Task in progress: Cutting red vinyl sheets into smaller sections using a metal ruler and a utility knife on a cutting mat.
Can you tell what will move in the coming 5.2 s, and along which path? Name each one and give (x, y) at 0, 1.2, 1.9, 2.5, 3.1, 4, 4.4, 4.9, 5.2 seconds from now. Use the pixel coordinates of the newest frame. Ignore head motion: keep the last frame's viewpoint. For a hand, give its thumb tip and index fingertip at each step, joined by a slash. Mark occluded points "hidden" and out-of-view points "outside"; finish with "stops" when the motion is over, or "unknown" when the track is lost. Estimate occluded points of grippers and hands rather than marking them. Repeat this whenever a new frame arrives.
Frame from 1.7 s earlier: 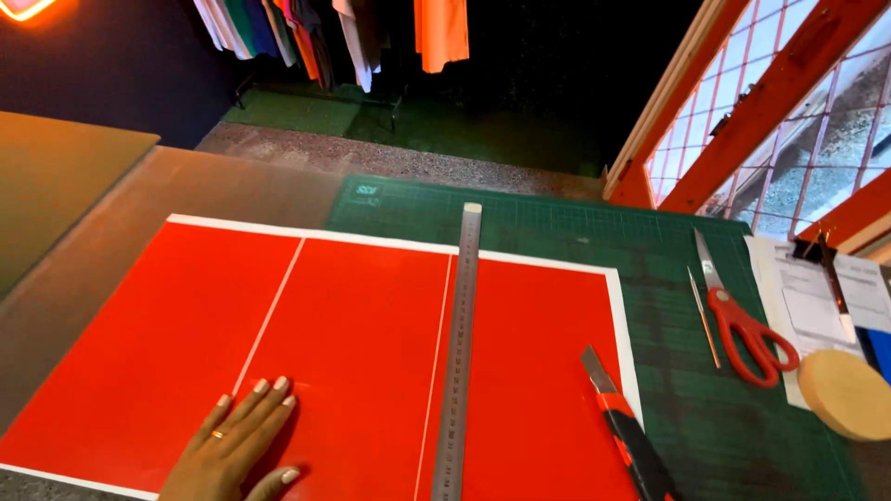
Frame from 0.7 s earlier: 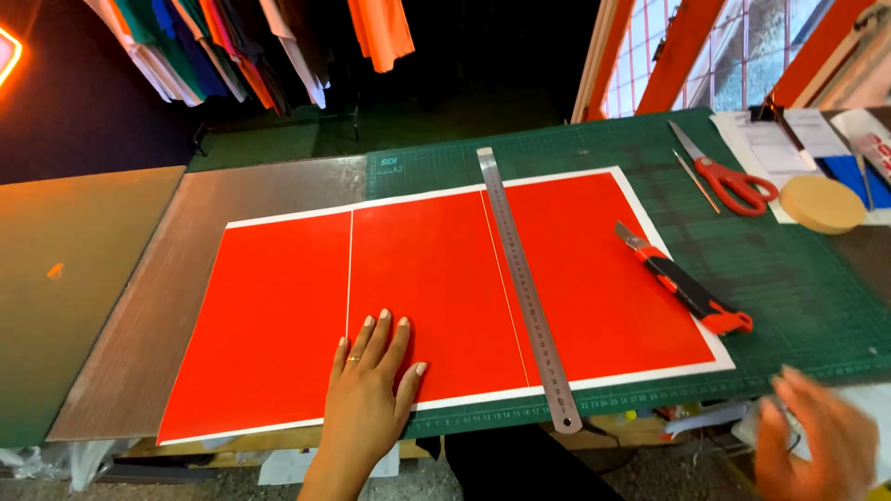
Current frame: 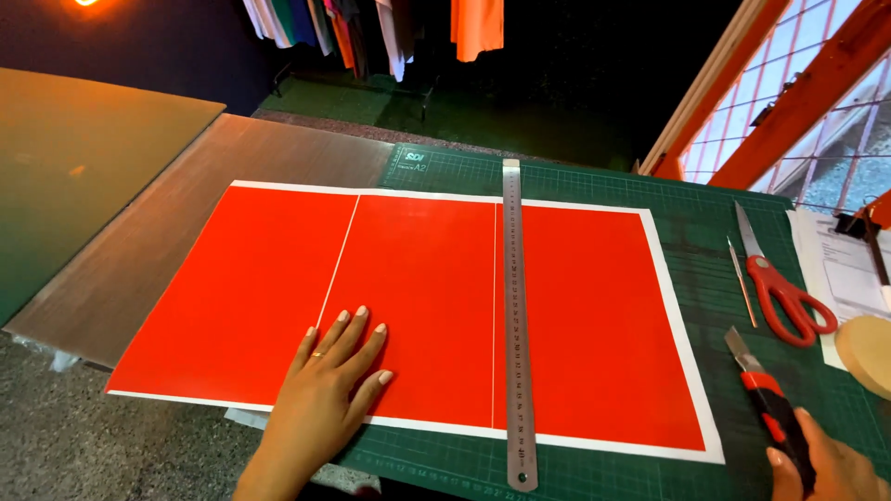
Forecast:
metal ruler: (517, 306) (480, 299) stops
left hand: (386, 376)/(385, 331) (414, 377)/(428, 326) (484, 228)/(488, 211) stops
right hand: (772, 448)/(803, 409) (457, 487)/(456, 442) (458, 500)/(456, 423) (455, 495)/(457, 425) (467, 475)/(469, 472) stops

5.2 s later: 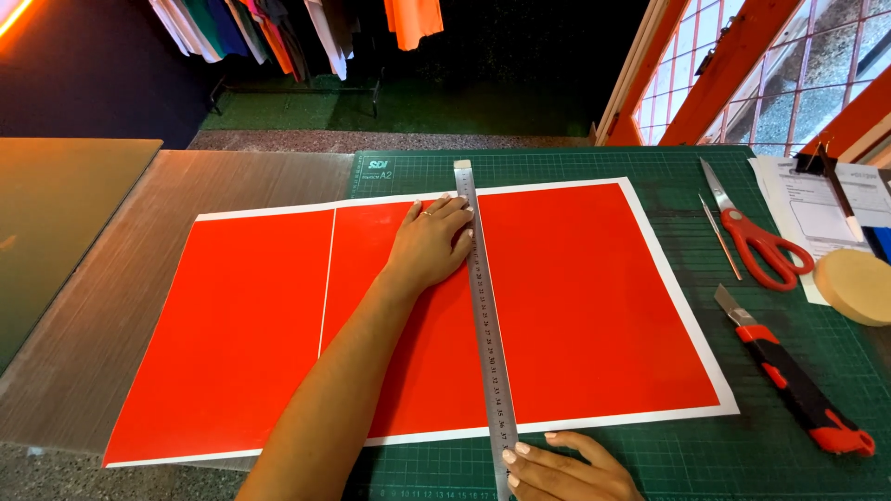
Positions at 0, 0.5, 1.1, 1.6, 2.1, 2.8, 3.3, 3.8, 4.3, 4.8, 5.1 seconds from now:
left hand: (468, 231)/(472, 219) (468, 231)/(471, 218) (469, 231)/(472, 216) (471, 235)/(473, 224) (490, 344)/(478, 235) stops
right hand: (510, 492)/(512, 491) (510, 489)/(513, 493) (510, 492)/(515, 491) (511, 492)/(513, 494) outside/(518, 498) (806, 417)/(817, 375) (803, 416)/(825, 377) outside/(516, 493) outside/(517, 489) outside/(511, 488) outside/(511, 491)

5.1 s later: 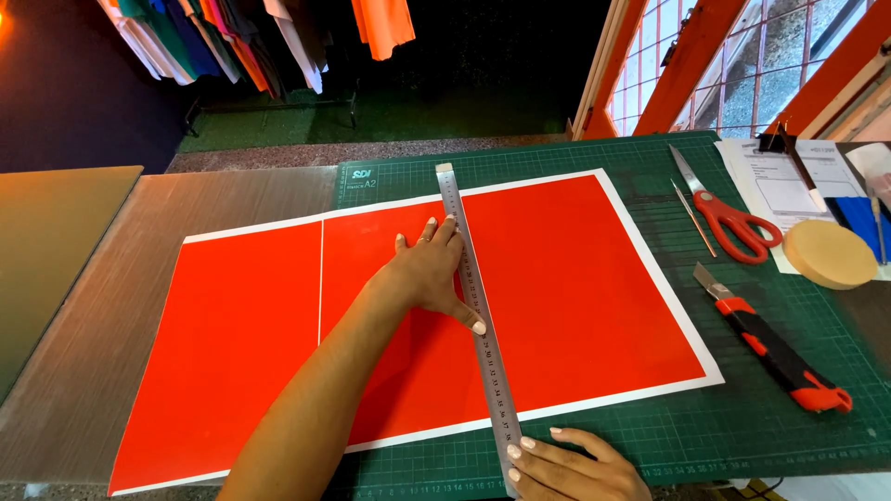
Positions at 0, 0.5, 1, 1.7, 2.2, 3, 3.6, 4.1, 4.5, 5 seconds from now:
large red vinyl sheet: (415, 320) (415, 320) (415, 320) (415, 320) (415, 320) (420, 307) (412, 301) stops
metal ruler: (479, 309) (478, 309) (442, 312) (435, 303) (389, 322) stops
red and black utility knife: (768, 341) (768, 341) (764, 329) (512, 198) (500, 204) (468, 212) (463, 208) (459, 208) (459, 210) (462, 216)
left hand: (480, 336)/(464, 235) (479, 336)/(465, 234) (438, 324)/(421, 241) (447, 302)/(446, 220) (453, 293)/(447, 207) (455, 215)/(458, 190) stops
right hand: (517, 497)/(511, 477) (526, 498)/(518, 468) (789, 368)/(805, 330) (523, 211)/(530, 192) (512, 212)/(514, 185) (487, 226)/(478, 200) (483, 227)/(477, 201) (478, 230)/(472, 202) (479, 233)/(474, 206) (485, 237)/(478, 209)

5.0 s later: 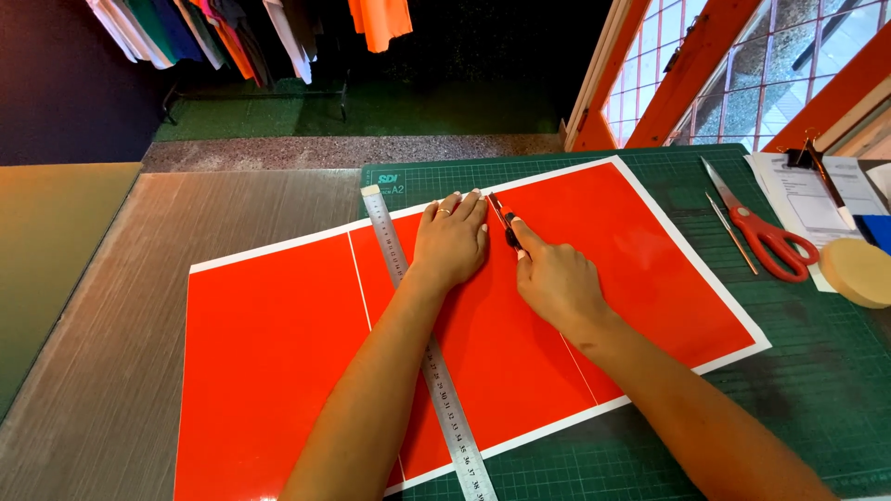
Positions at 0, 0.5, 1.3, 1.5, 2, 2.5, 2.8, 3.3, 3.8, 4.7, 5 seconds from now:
red and black utility knife: (515, 237) (518, 242) (524, 253) (528, 256) (534, 264) (540, 274) (538, 276) (541, 283) (548, 294) (565, 320) (568, 330)
right hand: (526, 255)/(515, 223) (529, 263)/(516, 231) (538, 277)/(523, 243) (542, 281)/(527, 248) (548, 291)/(534, 257) (554, 306)/(537, 270) (554, 305)/(537, 270) (557, 314)/(540, 280) (568, 328)/(548, 289) (584, 358)/(566, 316) (581, 368)/(571, 319)

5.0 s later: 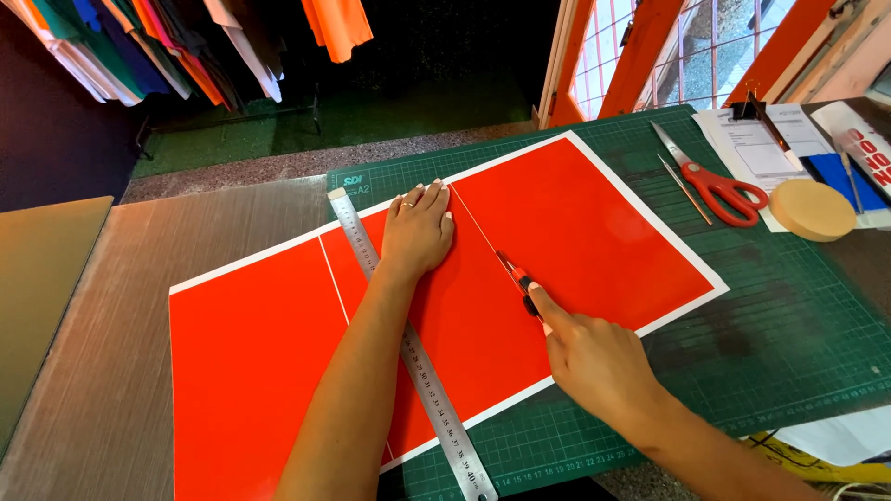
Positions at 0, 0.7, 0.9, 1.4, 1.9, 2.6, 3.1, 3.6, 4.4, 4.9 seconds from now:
large red vinyl sheet: (425, 306) (425, 306) (425, 306) (425, 306) (425, 306) (425, 306) (425, 306) (339, 356) stops
small red vinyl sheet: hidden hidden hidden hidden hidden hidden hidden (593, 253) (599, 252) (700, 215)
red and black utility knife: (535, 299) (552, 326) (557, 332) (574, 355) (592, 380) (624, 430) (682, 454) (824, 311) (834, 305) (834, 305)
left hand: (447, 213)/(447, 188) (447, 213)/(446, 189) (447, 214)/(446, 189) (447, 214)/(446, 189) (448, 214)/(446, 189) (447, 214)/(446, 190) (450, 215)/(448, 190) (449, 230)/(450, 203) (450, 234)/(455, 208) (449, 209)/(438, 184)
right hand: (550, 334)/(536, 289) (568, 363)/(553, 312) (576, 374)/(558, 320) (593, 402)/(573, 342) (612, 433)/(592, 366) (655, 475)/(634, 450) (732, 500)/(722, 430) (815, 346)/(834, 304) (668, 320)/(742, 258) (805, 259)/(837, 228)

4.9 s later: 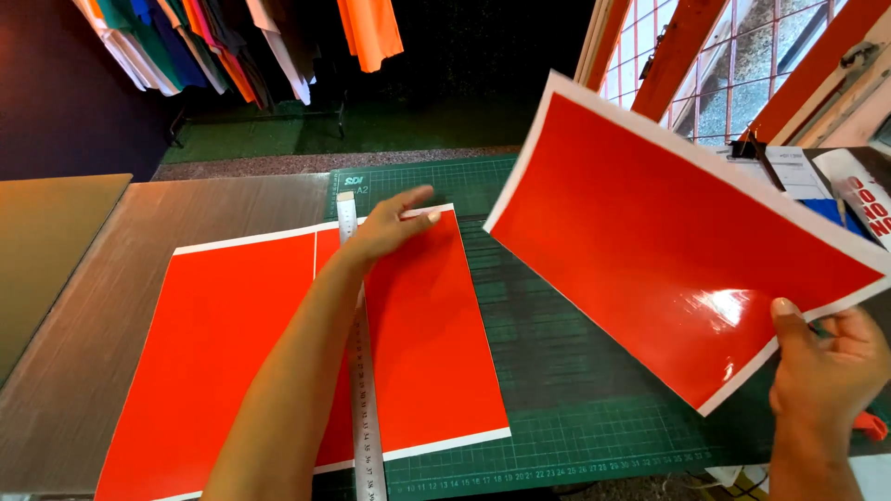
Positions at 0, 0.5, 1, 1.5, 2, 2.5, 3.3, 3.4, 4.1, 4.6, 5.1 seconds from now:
large red vinyl sheet: (313, 341) (316, 353) (311, 334) (370, 352) (441, 320) (461, 300) stops
small red vinyl sheet: (682, 244) (353, 216) (14, 333) (36, 336) stops
metal ruler: (359, 341) (359, 341) (359, 341) (359, 341) (481, 330) (471, 308) (456, 300) stops
left hand: (438, 214)/(433, 190) (204, 242)/(212, 244) outside (301, 419)/(288, 359) (407, 372)/(399, 314) (428, 278)/(418, 269) (440, 237)/(439, 212) (439, 238)/(438, 212) (440, 240)/(437, 212) (441, 240)/(438, 212) (446, 239)/(440, 237)
right hand: (777, 295)/(809, 267) (625, 346)/(624, 308) (463, 470)/(452, 408) (536, 489)/(529, 413) outside/(509, 457) (484, 492)/(470, 429) (481, 477)/(468, 430) (479, 483)/(466, 431) (481, 483)/(467, 433) (483, 485)/(466, 441) (482, 483)/(469, 440)

